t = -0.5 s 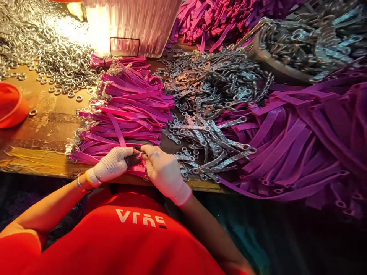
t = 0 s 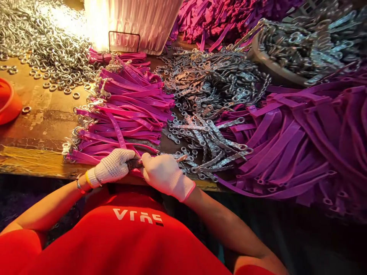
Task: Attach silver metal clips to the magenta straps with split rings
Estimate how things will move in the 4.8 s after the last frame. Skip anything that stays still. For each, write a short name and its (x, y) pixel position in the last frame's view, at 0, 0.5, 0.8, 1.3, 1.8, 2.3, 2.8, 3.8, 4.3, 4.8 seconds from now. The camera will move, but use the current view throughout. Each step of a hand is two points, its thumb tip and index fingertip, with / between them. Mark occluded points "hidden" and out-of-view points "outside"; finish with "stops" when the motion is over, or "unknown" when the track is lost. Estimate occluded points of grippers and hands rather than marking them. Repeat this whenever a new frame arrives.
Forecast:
handful of silver split rings: hidden hidden hidden (131, 152) (137, 159) (128, 169) hidden hidden hidden hidden
magenta strap: (119, 134) (114, 125) (110, 127) (110, 127) (110, 127) (110, 127) (110, 127) hidden hidden hidden
magenta strap: hidden hidden hidden hidden hidden hidden hidden hidden (130, 119) (138, 122)
right hand: (143, 165)/(147, 164) (142, 154)/(147, 149) (146, 160)/(147, 158) (179, 124)/(177, 124) (149, 159)/(145, 146) (144, 155)/(144, 142) (141, 160)/(137, 158) (167, 141)/(163, 133) (153, 149)/(148, 143) (158, 148)/(152, 143)

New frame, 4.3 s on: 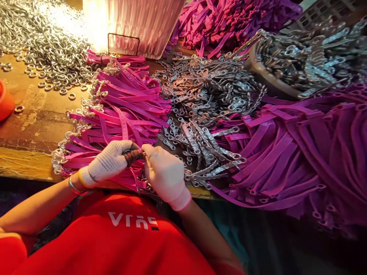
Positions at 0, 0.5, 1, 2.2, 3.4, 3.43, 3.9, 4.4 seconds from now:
magenta strap: (123, 125) (132, 128) (133, 132) (132, 135) stops
left hand: (145, 153)/(137, 161) (138, 162)/(140, 164) (142, 159)/(138, 167) (85, 143)/(91, 135) (147, 165)/(139, 175) (147, 164)/(139, 174) (146, 155)/(139, 165) (133, 150)/(137, 151)
right hand: (147, 155)/(143, 149) (152, 154)/(147, 149) (143, 162)/(141, 146) (144, 176)/(153, 173) (147, 167)/(142, 163) (147, 168)/(144, 165) (145, 168)/(144, 171) (155, 155)/(151, 147)

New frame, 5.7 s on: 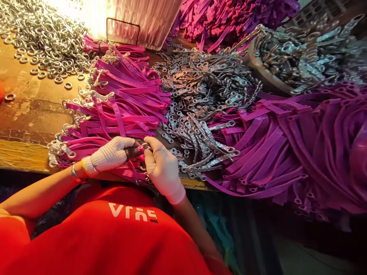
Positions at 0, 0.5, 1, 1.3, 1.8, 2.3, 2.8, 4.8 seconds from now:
handful of silver split rings: hidden hidden hidden (122, 155) (128, 161) hidden hidden hidden
right hand: (146, 151)/(144, 139) (143, 157)/(147, 154) (172, 129)/(178, 131) (190, 116)/(189, 115) (146, 152)/(142, 144) (143, 156)/(140, 158) (155, 147)/(149, 146) (148, 157)/(156, 156)

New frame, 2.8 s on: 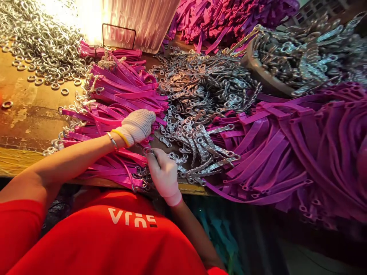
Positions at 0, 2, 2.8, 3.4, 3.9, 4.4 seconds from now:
left hand: (147, 123)/(150, 123) (75, 139)/(88, 133) (127, 144)/(131, 153) (137, 153)/(132, 164) (135, 152)/(130, 160) (140, 132)/(142, 128)
right hand: (151, 153)/(146, 152) (145, 163)/(153, 161) unknown

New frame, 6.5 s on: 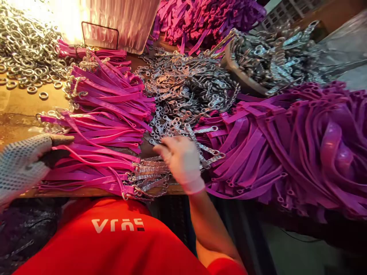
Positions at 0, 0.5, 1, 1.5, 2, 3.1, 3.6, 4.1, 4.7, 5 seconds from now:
left hand: (64, 152)/(74, 144) (116, 162)/(122, 157) (122, 161)/(125, 167) (121, 166)/(120, 169) (124, 158)/(121, 166) unknown
right hand: (153, 148)/(161, 147) (157, 143)/(155, 140) (127, 166)/(123, 156) (124, 165)/(119, 159) (127, 169)/(124, 169) (146, 157)/(141, 148) (134, 161)/(130, 157) (135, 158)/(134, 154) (131, 169)/(132, 165) (172, 133)/(178, 132)

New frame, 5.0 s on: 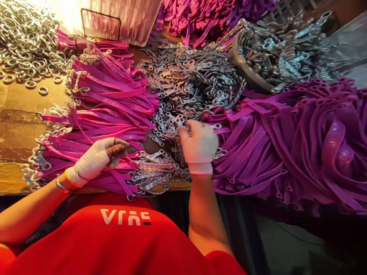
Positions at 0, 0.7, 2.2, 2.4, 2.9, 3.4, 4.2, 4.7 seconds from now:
handful of silver split rings: hidden hidden hidden hidden hidden hidden (106, 169) (113, 173)
left hand: (126, 147)/(131, 148) (129, 161)/(127, 158) (136, 149)/(138, 148) (135, 150)/(130, 154) (130, 165)/(131, 168) (131, 165)/(127, 169) (120, 154)/(122, 152) (128, 159)/(123, 166)
right hand: (175, 131)/(181, 129) (148, 151)/(146, 141) (150, 156)/(144, 149) (138, 157)/(133, 151) (138, 159)/(135, 151) (133, 167)/(135, 163) (168, 136)/(163, 130) (129, 166)/(125, 153)

